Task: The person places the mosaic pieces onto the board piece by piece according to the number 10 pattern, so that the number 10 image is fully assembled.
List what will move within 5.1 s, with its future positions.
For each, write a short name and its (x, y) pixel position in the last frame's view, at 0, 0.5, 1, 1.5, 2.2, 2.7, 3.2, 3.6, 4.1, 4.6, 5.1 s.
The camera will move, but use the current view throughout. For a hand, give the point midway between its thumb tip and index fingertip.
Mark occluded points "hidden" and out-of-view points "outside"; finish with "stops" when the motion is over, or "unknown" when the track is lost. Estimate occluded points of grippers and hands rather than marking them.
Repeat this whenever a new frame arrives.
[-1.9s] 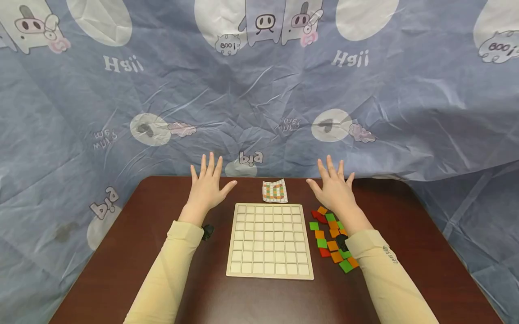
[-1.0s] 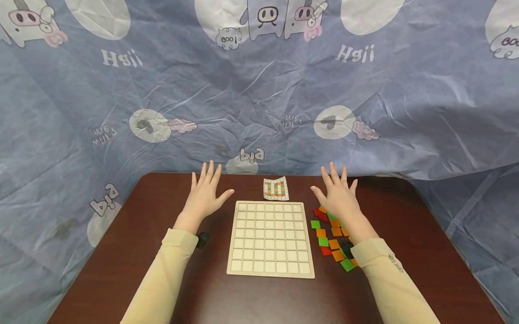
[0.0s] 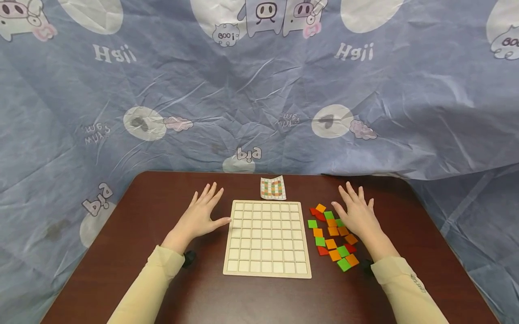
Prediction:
green square mosaic tile: hidden hidden (346, 217) (347, 217) (345, 217) (341, 211) (289, 209) (255, 210) (239, 212) stops
left hand: (232, 204) (237, 225) (238, 230) (237, 232) stops
right hand: (342, 194) (346, 207) (350, 213) (351, 216) (352, 218) (345, 210) (295, 206) (261, 208) (245, 211) (245, 213) (251, 207)

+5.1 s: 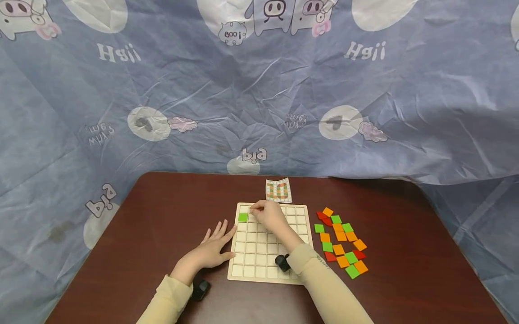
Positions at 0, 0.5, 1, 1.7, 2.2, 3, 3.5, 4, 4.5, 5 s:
green square mosaic tile: (347, 228) (347, 228) (347, 228) (347, 226) (342, 221) (272, 218) (258, 215) (252, 217) stops
right hand: (256, 210) (313, 206) (348, 216) (351, 225) (344, 221) (277, 214) (264, 213) (258, 215) (259, 215) (283, 207)

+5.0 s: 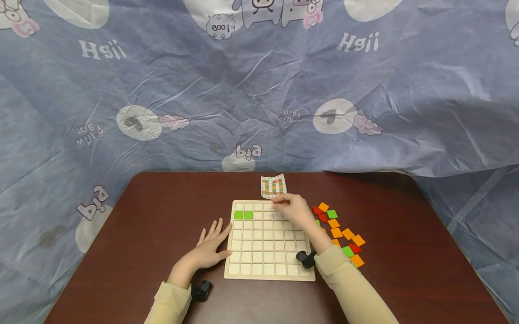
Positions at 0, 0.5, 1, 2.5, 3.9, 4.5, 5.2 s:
orange square mosaic tile: (348, 234) (348, 234) (346, 232) (333, 221) (254, 218) (248, 224) (248, 225)
right hand: (278, 204) (335, 213) (348, 230) (340, 225) (260, 217) (254, 223) (260, 221)

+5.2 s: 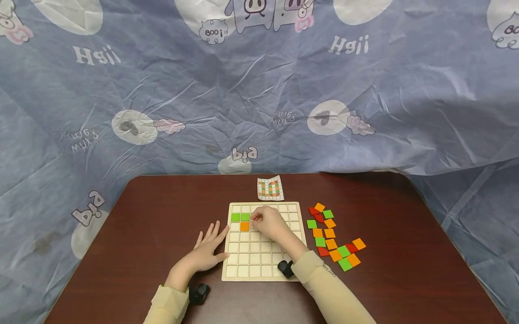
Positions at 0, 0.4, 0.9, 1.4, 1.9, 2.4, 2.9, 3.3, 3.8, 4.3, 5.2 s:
orange square mosaic tile: (330, 224) (330, 224) (330, 224) (329, 223) (330, 223) (328, 220) (308, 211) (281, 219) (248, 231) (243, 236) (244, 237)
right hand: (256, 223) (294, 209) (333, 218) (336, 224) (338, 226) (334, 223) (314, 212) (289, 218) (256, 230) (250, 234) (257, 227)

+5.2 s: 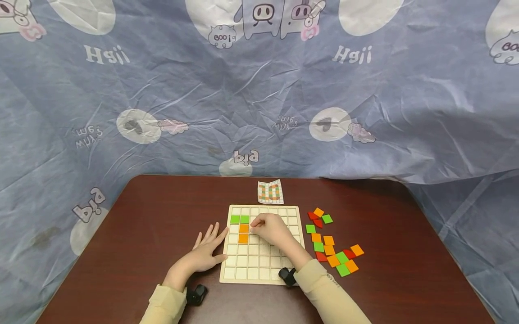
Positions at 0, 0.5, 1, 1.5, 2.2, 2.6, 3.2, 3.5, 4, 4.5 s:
green square mosaic tile: (328, 219) (328, 219) (328, 219) (328, 219) (327, 218) (328, 214) (294, 218) (270, 230) (247, 243) (242, 249)
right hand: (257, 229) (307, 207) (331, 213) (330, 216) (332, 218) (333, 216) (300, 217) (276, 228) (252, 242) (248, 248)

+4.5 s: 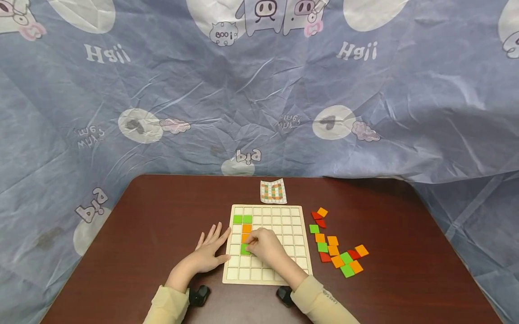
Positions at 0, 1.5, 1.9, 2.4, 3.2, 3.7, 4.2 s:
orange square mosaic tile: (332, 240) (332, 240) (332, 240) (332, 240) (336, 242) (323, 235) (291, 239)
right hand: (251, 249) (317, 216) (333, 228) (336, 240) (340, 245) (327, 235) (297, 239)

